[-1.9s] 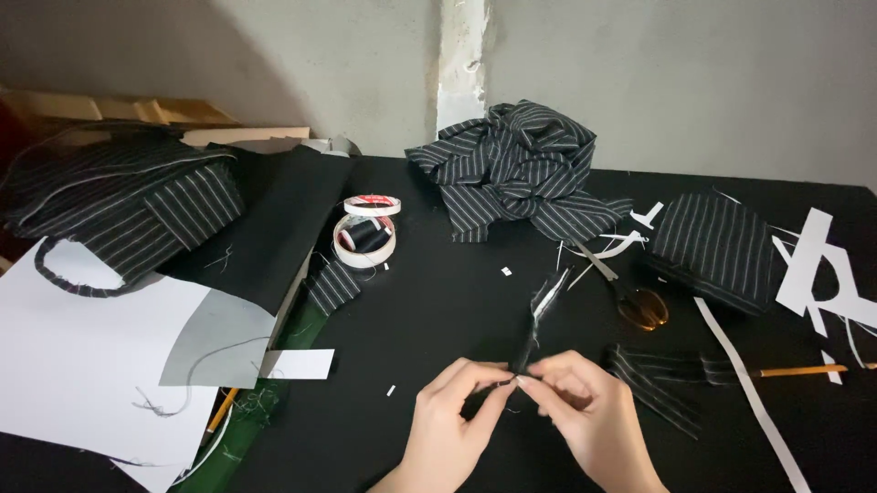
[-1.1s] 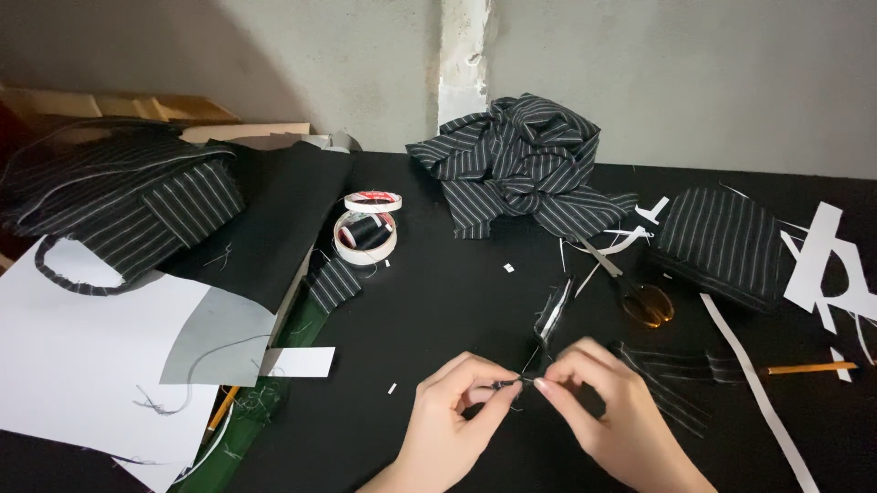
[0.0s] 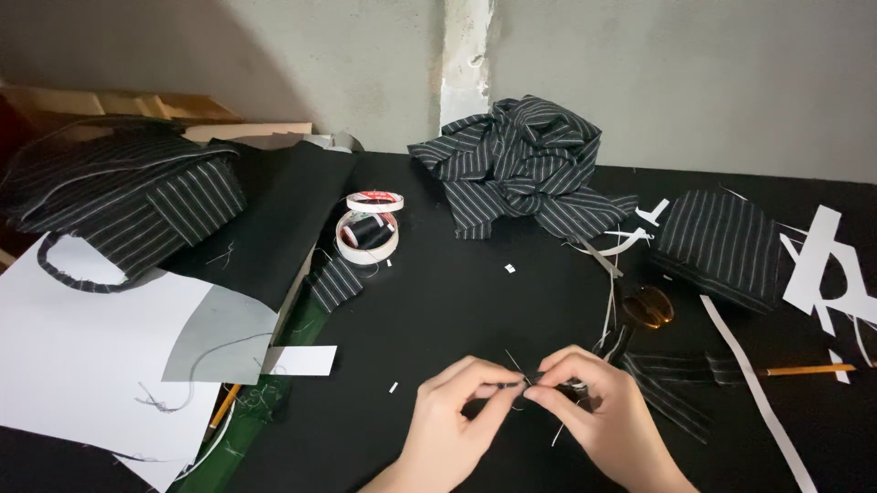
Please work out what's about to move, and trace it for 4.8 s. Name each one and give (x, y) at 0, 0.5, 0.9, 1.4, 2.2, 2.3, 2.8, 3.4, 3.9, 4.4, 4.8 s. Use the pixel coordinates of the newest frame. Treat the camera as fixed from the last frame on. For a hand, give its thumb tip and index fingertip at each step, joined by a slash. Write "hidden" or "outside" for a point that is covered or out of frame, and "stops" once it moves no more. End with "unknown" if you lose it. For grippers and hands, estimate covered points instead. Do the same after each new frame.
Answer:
narrow folded black pinstriped fabric strip: (569, 383) (549, 384) (545, 371) (546, 376) (438, 425) (412, 416) (452, 346) (464, 375) (465, 373) (456, 376) (462, 380)
sewing needle with black thread: (517, 366) (558, 296) (695, 203) (733, 193) hidden hidden hidden hidden hidden hidden hidden
left hand: (518, 387)/(523, 380) (510, 386)/(518, 382) (499, 369)/(505, 366) (500, 371)/(507, 366) (471, 361)/(475, 322) (463, 353)/(485, 326) (303, 292)/(336, 270) (501, 385)/(498, 380) (501, 383)/(494, 375) (503, 386)/(489, 376) (503, 396)/(503, 387)
right hand: (528, 393)/(538, 395) (558, 319)/(541, 316) (699, 203)/(704, 218) (741, 194)/(740, 198) (478, 363)/(468, 350) (489, 355)/(496, 359) (534, 375)/(557, 388) (530, 386)/(534, 390) (531, 387)/(528, 385) (522, 391)/(519, 388) (523, 387)/(520, 389)

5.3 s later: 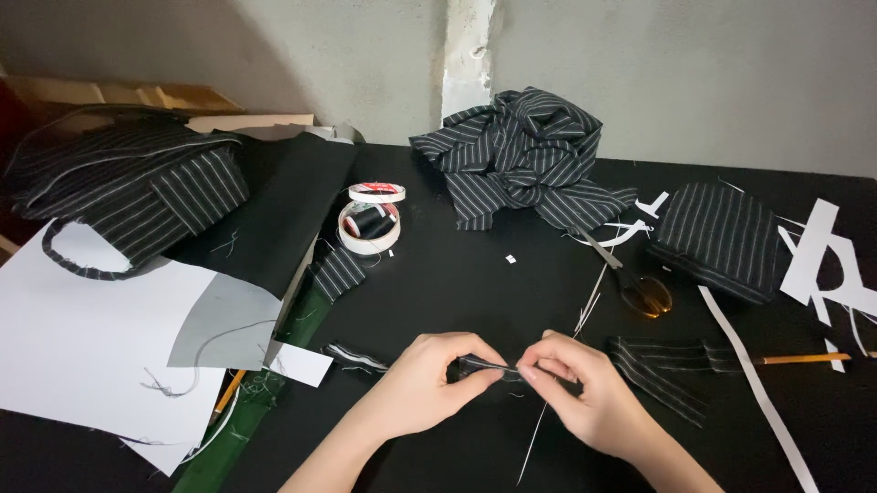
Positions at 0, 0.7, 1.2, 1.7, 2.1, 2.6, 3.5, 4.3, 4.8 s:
narrow folded black pinstriped fabric strip: (462, 366) (442, 350) (457, 354) (458, 358) (460, 358) (461, 360) (458, 363) (467, 366) (467, 366)
sewing needle with black thread: hidden hidden (515, 354) (513, 352) (514, 354) (511, 353) (509, 340) (690, 279) (737, 281)
left hand: (501, 373)/(505, 371) (481, 343)/(486, 347) (490, 353)/(492, 356) (495, 358)/(496, 361) (496, 357)/(494, 361) (495, 357)/(491, 361) (498, 356)/(500, 366) (506, 363)/(505, 370) (508, 366)/(508, 370)
right hand: (529, 367)/(524, 375) (738, 327)/(722, 336) (525, 367)/(538, 384) (524, 363)/(524, 382) (522, 364)/(529, 384) (521, 362)/(523, 381) (511, 368)/(522, 357) (693, 283)/(695, 289) (739, 282)/(742, 292)

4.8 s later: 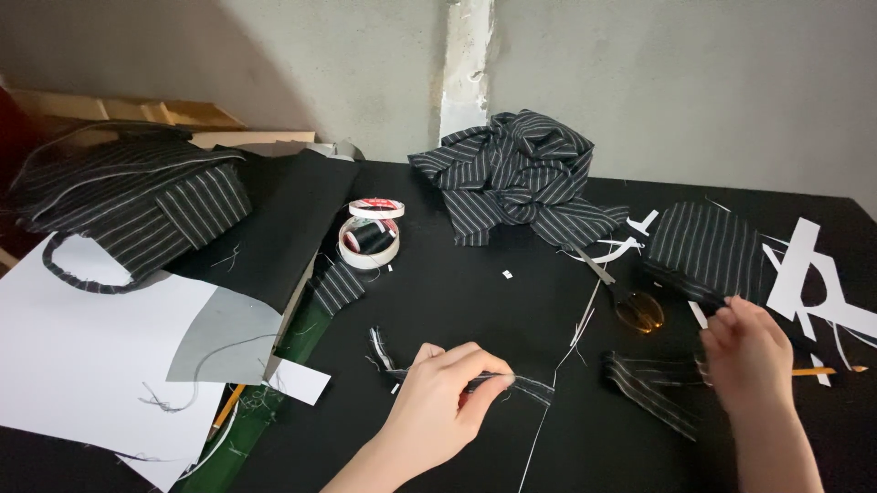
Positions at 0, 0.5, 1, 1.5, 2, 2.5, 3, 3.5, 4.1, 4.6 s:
narrow folded black pinstriped fabric strip: (469, 381) (474, 364) (573, 318) (581, 351) (539, 371) (535, 360) (530, 368) (531, 369) (548, 357) (541, 359)
sewing needle with black thread: (726, 299) hidden hidden hidden hidden (531, 355) (519, 370) (520, 371) (517, 369) (506, 361)
left hand: (508, 380)/(508, 384) (506, 372)/(502, 365) (519, 381)/(528, 364) (491, 373)/(504, 373) (502, 376)/(503, 367) (493, 359)/(504, 348) (508, 372)/(508, 359) (511, 373)/(509, 373) (499, 381)/(512, 377) (500, 371)/(506, 366)
right hand: (728, 300)/(732, 309) (525, 381)/(532, 398) (514, 393)/(522, 397) (522, 386)/(517, 339) (521, 382)/(516, 379) (542, 371)/(540, 387) (530, 381)/(537, 406) (531, 381)/(538, 404) (526, 379)/(526, 399) (522, 391)/(506, 377)

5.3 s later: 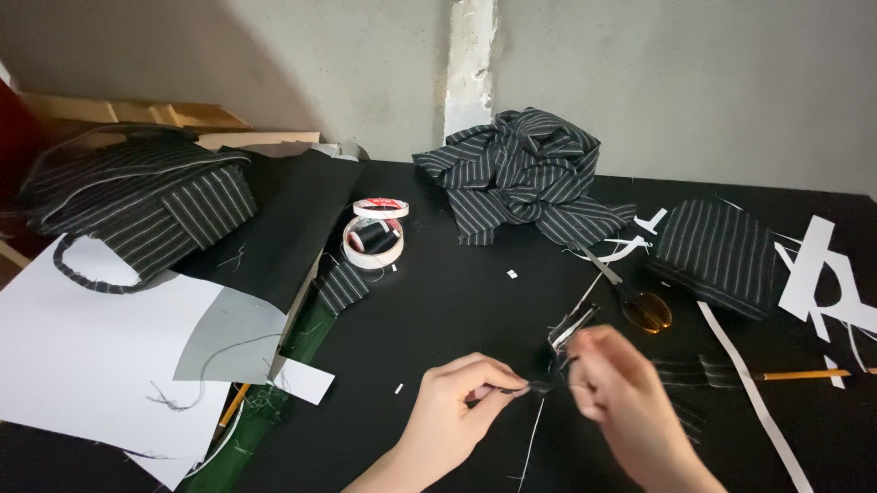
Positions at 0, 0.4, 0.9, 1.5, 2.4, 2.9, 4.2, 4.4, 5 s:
narrow folded black pinstriped fabric strip: (551, 370) (546, 359) (542, 357) (528, 375) (486, 418) (461, 385) (465, 372) stops
sewing needle with black thread: (571, 345) (603, 331) hidden hidden hidden hidden (537, 365) (557, 342) (528, 373)
left hand: (518, 390)/(527, 390) (513, 379)/(516, 380) (507, 375)/(508, 368) (486, 368)/(486, 357) (510, 375)/(512, 367) (508, 392)/(509, 375) (492, 371)/(492, 375) (490, 370)/(490, 376) (506, 389)/(505, 384)
right hand: (575, 344)/(575, 358) (646, 312)/(631, 321) (775, 301)/(780, 324) (680, 307)/(670, 310) (538, 384)/(533, 385) (541, 379)/(543, 401) (546, 371)/(538, 380) (562, 355)/(549, 362) (537, 379)/(525, 387)

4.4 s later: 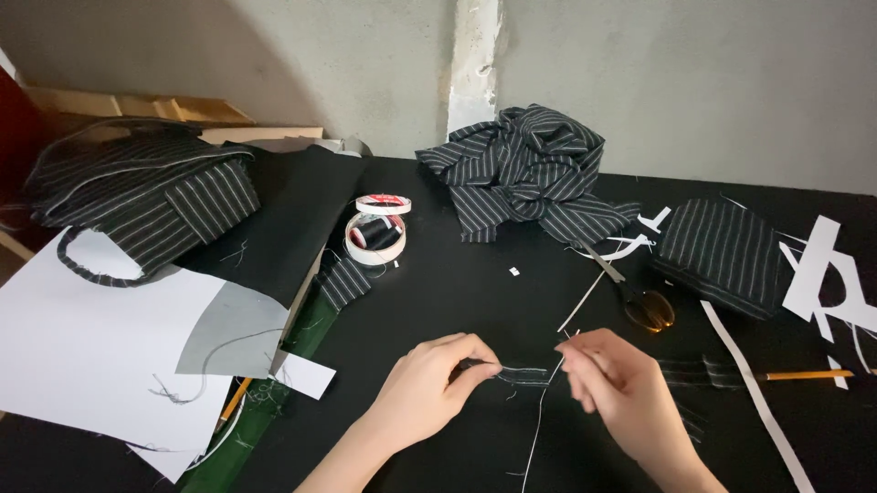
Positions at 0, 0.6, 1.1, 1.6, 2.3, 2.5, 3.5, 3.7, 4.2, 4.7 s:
narrow folded black pinstriped fabric strip: (469, 368) (466, 373) (465, 374) (466, 379) (473, 385) (483, 387) (485, 393) (483, 391) stops
sewing needle with black thread: (562, 341) (533, 372) (553, 352) (528, 386) (523, 387) (519, 383) hidden hidden (693, 298) (726, 294)
left hand: (494, 368)/(494, 374) (510, 387)/(510, 382) (502, 378)/(500, 388) (509, 385)/(509, 395) (505, 387)/(503, 390) (502, 386)/(497, 392) (525, 395)/(521, 394) stops
right hand: (567, 354)/(554, 361) (542, 378)/(529, 385) (569, 366)/(549, 362) (537, 394)/(552, 414) (534, 393)/(545, 417) (527, 390)/(534, 413) (537, 370)/(510, 373) (568, 345)/(563, 349) (694, 301)/(686, 307) (729, 298)/(718, 306)

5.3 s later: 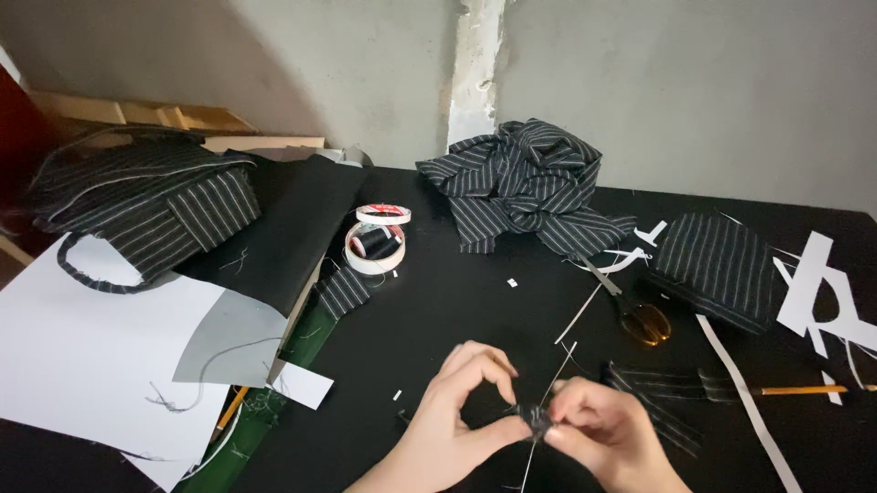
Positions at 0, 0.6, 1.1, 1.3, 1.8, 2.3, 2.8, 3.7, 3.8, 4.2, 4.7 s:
narrow folded black pinstriped fabric strip: (521, 415) (518, 362) (519, 367) (523, 372) (537, 390) (543, 391) (554, 394) (570, 409) (563, 425) (574, 430) (566, 416)
sewing needle with black thread: hidden hidden (567, 377) (551, 389) (537, 403) (538, 398) (530, 393) (524, 385) (533, 389) (611, 335) (667, 310)
left hand: (538, 424)/(514, 403) (510, 385)/(498, 375) (520, 396)/(519, 376) (524, 403)/(521, 379) (529, 404)/(523, 386) (529, 403)/(523, 395) (528, 408)/(525, 405) (530, 418)/(527, 410) (535, 419)/(531, 411) (529, 409)/(523, 404) (516, 395)/(511, 386)
right hand: (544, 427)/(555, 432) (580, 382)/(541, 366) (578, 388)/(577, 401) (565, 395)/(551, 394) (546, 410)/(556, 424) (548, 405)/(557, 420) (536, 397)/(536, 411) (542, 413)/(546, 408) (557, 410)/(545, 392) (615, 344)/(614, 348) (676, 313)/(670, 320)

